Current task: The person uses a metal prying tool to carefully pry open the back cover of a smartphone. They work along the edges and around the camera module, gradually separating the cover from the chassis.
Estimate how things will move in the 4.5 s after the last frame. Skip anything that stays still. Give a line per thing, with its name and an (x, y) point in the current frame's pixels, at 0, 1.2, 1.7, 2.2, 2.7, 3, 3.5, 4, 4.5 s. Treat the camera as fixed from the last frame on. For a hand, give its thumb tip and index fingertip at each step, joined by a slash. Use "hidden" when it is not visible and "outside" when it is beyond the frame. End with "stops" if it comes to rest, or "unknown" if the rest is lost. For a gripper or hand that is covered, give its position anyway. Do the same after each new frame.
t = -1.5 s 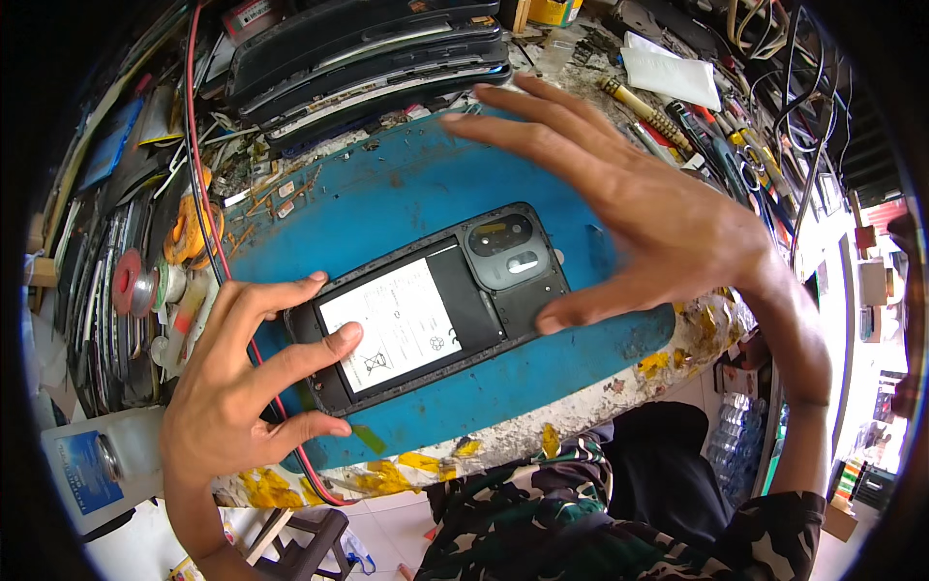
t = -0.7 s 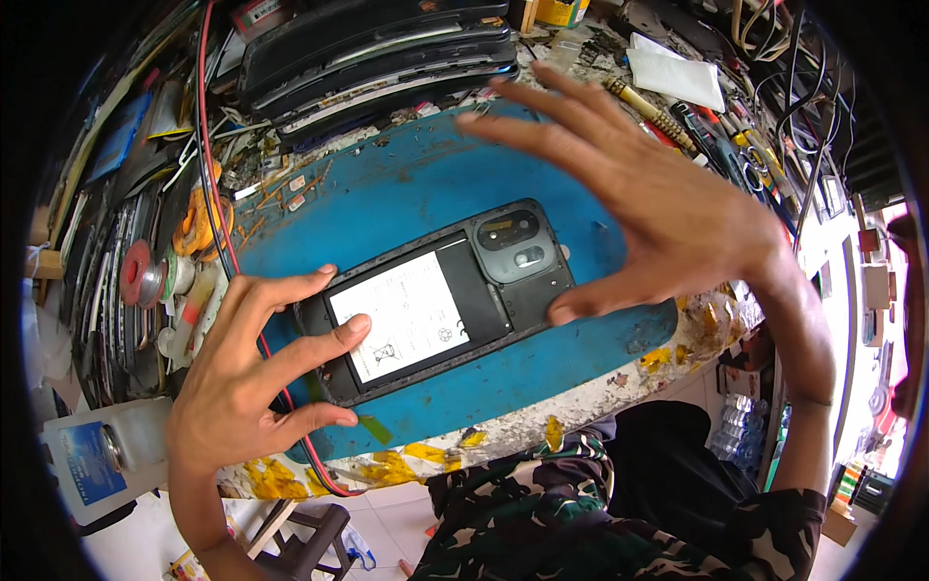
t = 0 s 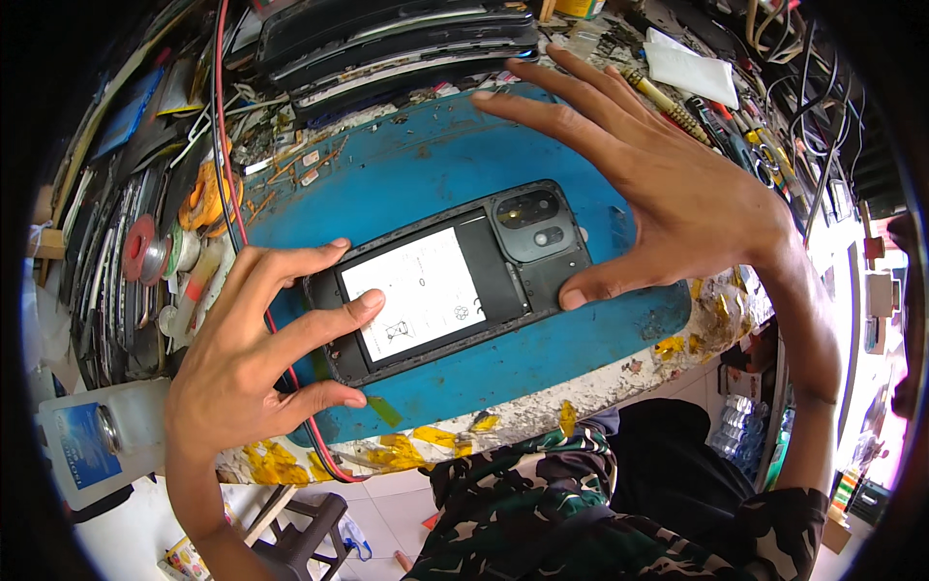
left hand: (359, 403)/(373, 299) (364, 404)/(374, 301) (366, 404)/(380, 304) (358, 396)/(374, 304) (355, 396)/(372, 299) (349, 394)/(366, 298) (362, 415)/(369, 284) (488, 412)/(510, 295) (476, 409)/(519, 303)
right hand: (546, 282)/(472, 116) (481, 314)/(361, 174) (433, 302)/(335, 188) (377, 345)/(289, 213) (410, 328)/(305, 195) (544, 274)/(465, 133) (584, 412)/(575, 281) (545, 396)/(578, 286) (541, 407)/(586, 268)

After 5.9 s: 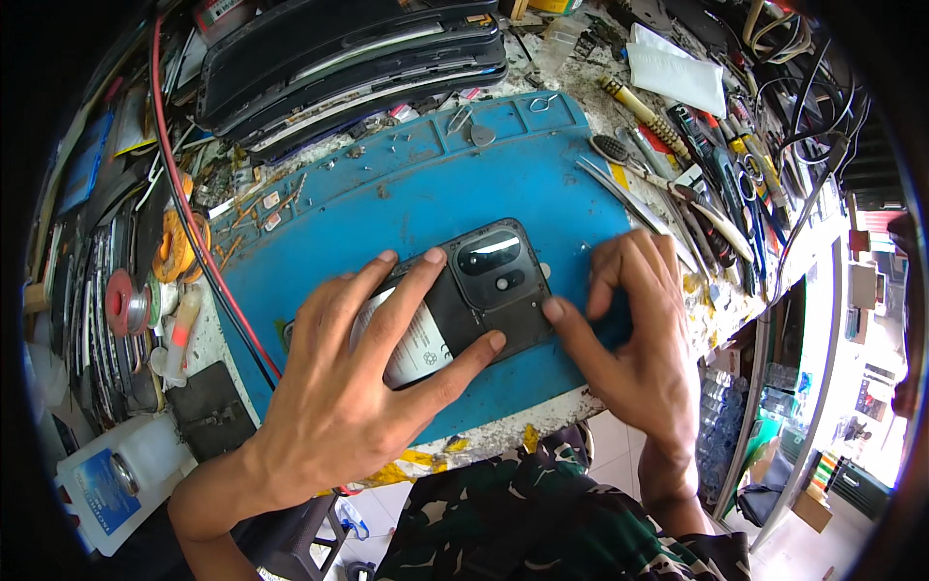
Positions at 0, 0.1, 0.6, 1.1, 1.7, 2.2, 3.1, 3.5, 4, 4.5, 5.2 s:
right hand: (552, 309)/(595, 306) (556, 314)/(599, 314) (556, 319)/(600, 316) (557, 311)/(600, 312) (559, 303)/(609, 310) (560, 290)/(601, 303) (557, 293)/(595, 308) (563, 283)/(603, 296) (558, 279)/(596, 295) (560, 321)/(603, 333) (551, 293)/(585, 260)

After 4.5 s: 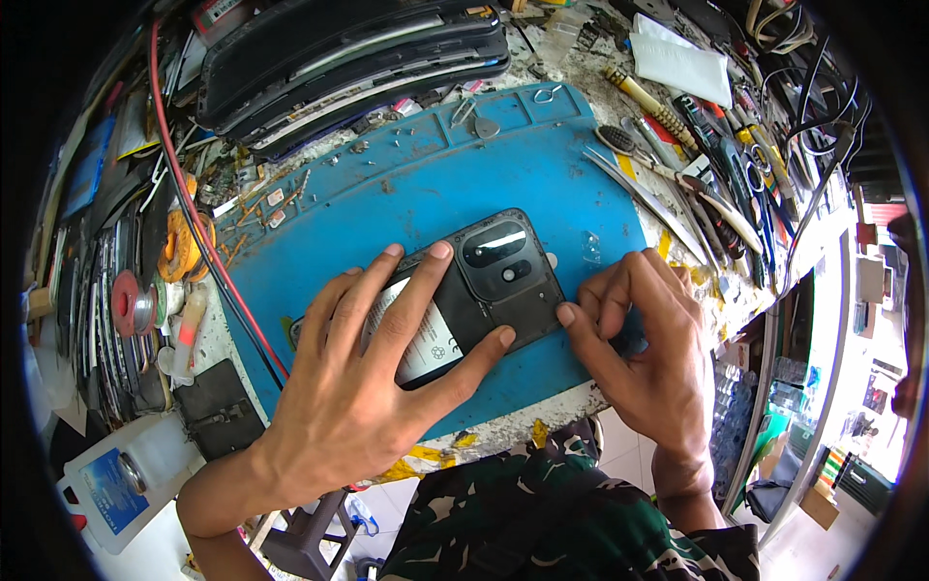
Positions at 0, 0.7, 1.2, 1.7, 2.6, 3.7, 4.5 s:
left hand: (420, 370)/(479, 339) (415, 369)/(482, 338) (413, 368)/(485, 334) (419, 367)/(489, 331) (419, 370)/(484, 337) (357, 411)/(308, 321) (373, 410)/(311, 305)
right hand: (568, 314)/(611, 326) (558, 286)/(592, 252) (553, 250)/(587, 206) (556, 245)/(594, 211) (607, 364)/(561, 330) (464, 436)/(464, 357) (650, 208)/(656, 177)

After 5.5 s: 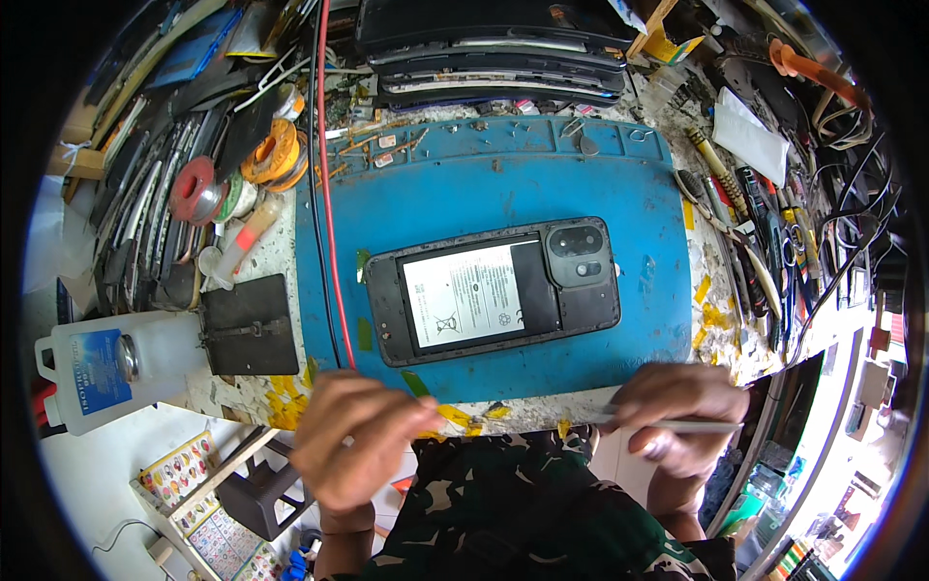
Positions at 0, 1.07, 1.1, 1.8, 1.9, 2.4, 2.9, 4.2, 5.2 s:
metal tweezers used as a prying tool: (660, 424) (652, 449) (651, 449) (666, 321) (664, 323) (669, 338) (666, 340) (642, 350) (632, 351)
left hand: (437, 416)/(427, 398) (534, 443)/(515, 425) (530, 443)/(513, 426) (432, 413)/(388, 375) (411, 388)/(369, 347) (396, 372)/(365, 340) (397, 380)/(367, 345) (410, 378)/(380, 347) (412, 375)/(388, 344)
right hand: (608, 452)/(613, 419) (618, 476)/(624, 441) (621, 477)/(626, 444) (634, 345)/(620, 317) (632, 346)/(622, 322) (644, 369)/(642, 349) (640, 365)/(644, 351) (608, 372)/(610, 356) (599, 380)/(604, 360)

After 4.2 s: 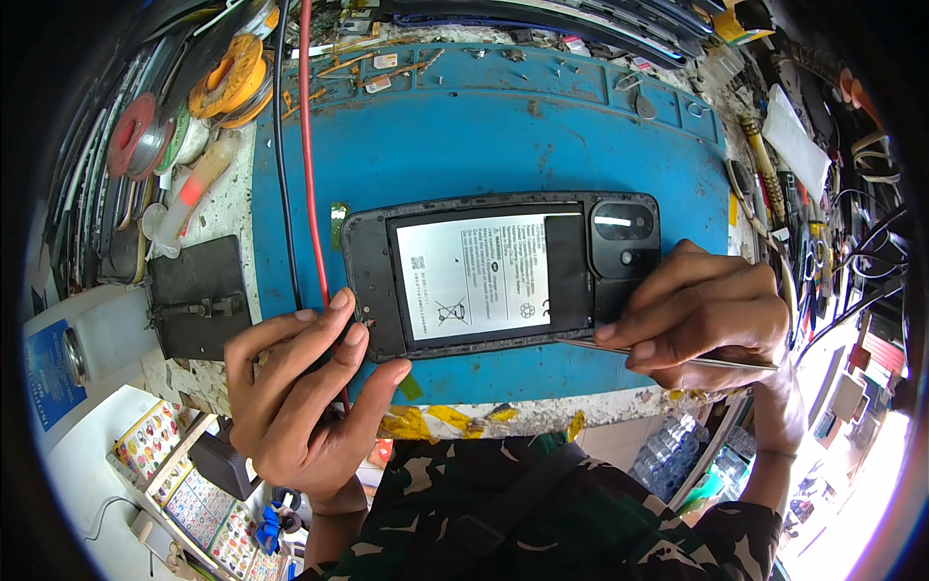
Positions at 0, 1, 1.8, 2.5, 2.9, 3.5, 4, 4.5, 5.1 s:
metal tweezers used as a prying tool: (674, 357) (662, 357) (609, 378) (610, 466) (603, 523) (627, 501) (626, 498) (664, 396) (660, 386)
left hand: (395, 359)/(360, 328) (397, 357)/(370, 326) (397, 353)/(369, 325) (506, 449)/(513, 432) (522, 509)/(514, 498) (518, 497)/(522, 497) (533, 493)/(550, 491) (577, 501)/(595, 406) (611, 451)/(574, 285)
right hand: (633, 377)/(639, 360) (622, 383)/(632, 364) (559, 384)/(580, 383) (584, 530)/(579, 478) (626, 567)/(617, 529) (605, 560)/(597, 504) (596, 513)/(622, 496) (645, 367)/(669, 366) (638, 346)/(665, 357)

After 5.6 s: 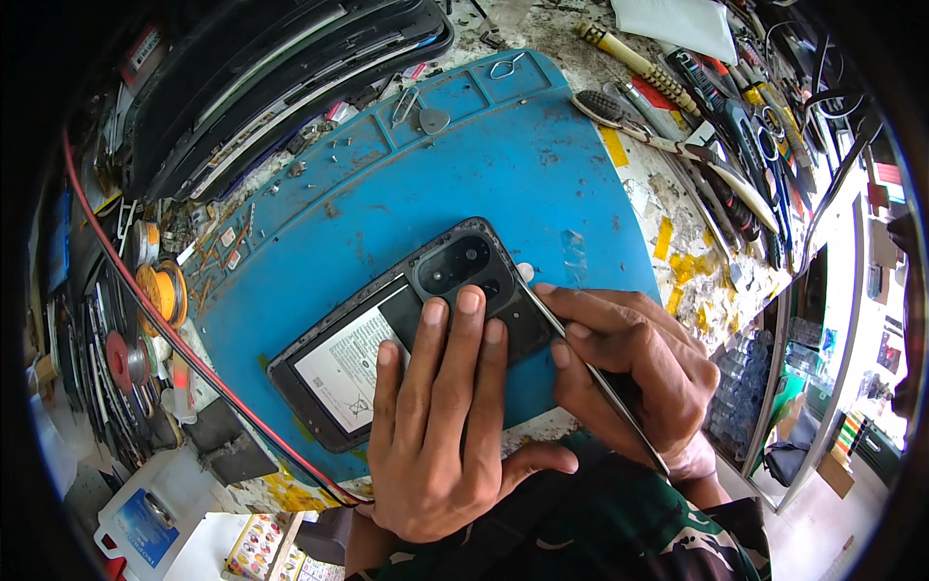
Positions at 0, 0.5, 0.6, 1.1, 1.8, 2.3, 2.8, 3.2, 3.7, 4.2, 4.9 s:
metal tweezers used as a prying tool: (595, 372) (599, 362) (596, 362) (588, 352) (585, 338) (588, 338) (611, 356) (597, 353) (572, 355) (581, 372) (583, 367)
left hand: (585, 457)/(483, 329) (582, 449)/(489, 331) (583, 456)/(486, 327) (579, 451)/(485, 324) (578, 446)/(486, 320) (569, 431)/(487, 317) (568, 427)/(483, 310) unknown
right hand: (557, 343)/(568, 325) (554, 329)/(565, 309) (555, 331)/(583, 330) (543, 328)/(548, 279) (539, 305)/(561, 301) (541, 301)/(540, 280) (556, 323)/(575, 317) (543, 323)/(565, 315) (531, 318)/(543, 297) (531, 329)/(546, 317) (535, 322)/(555, 318)

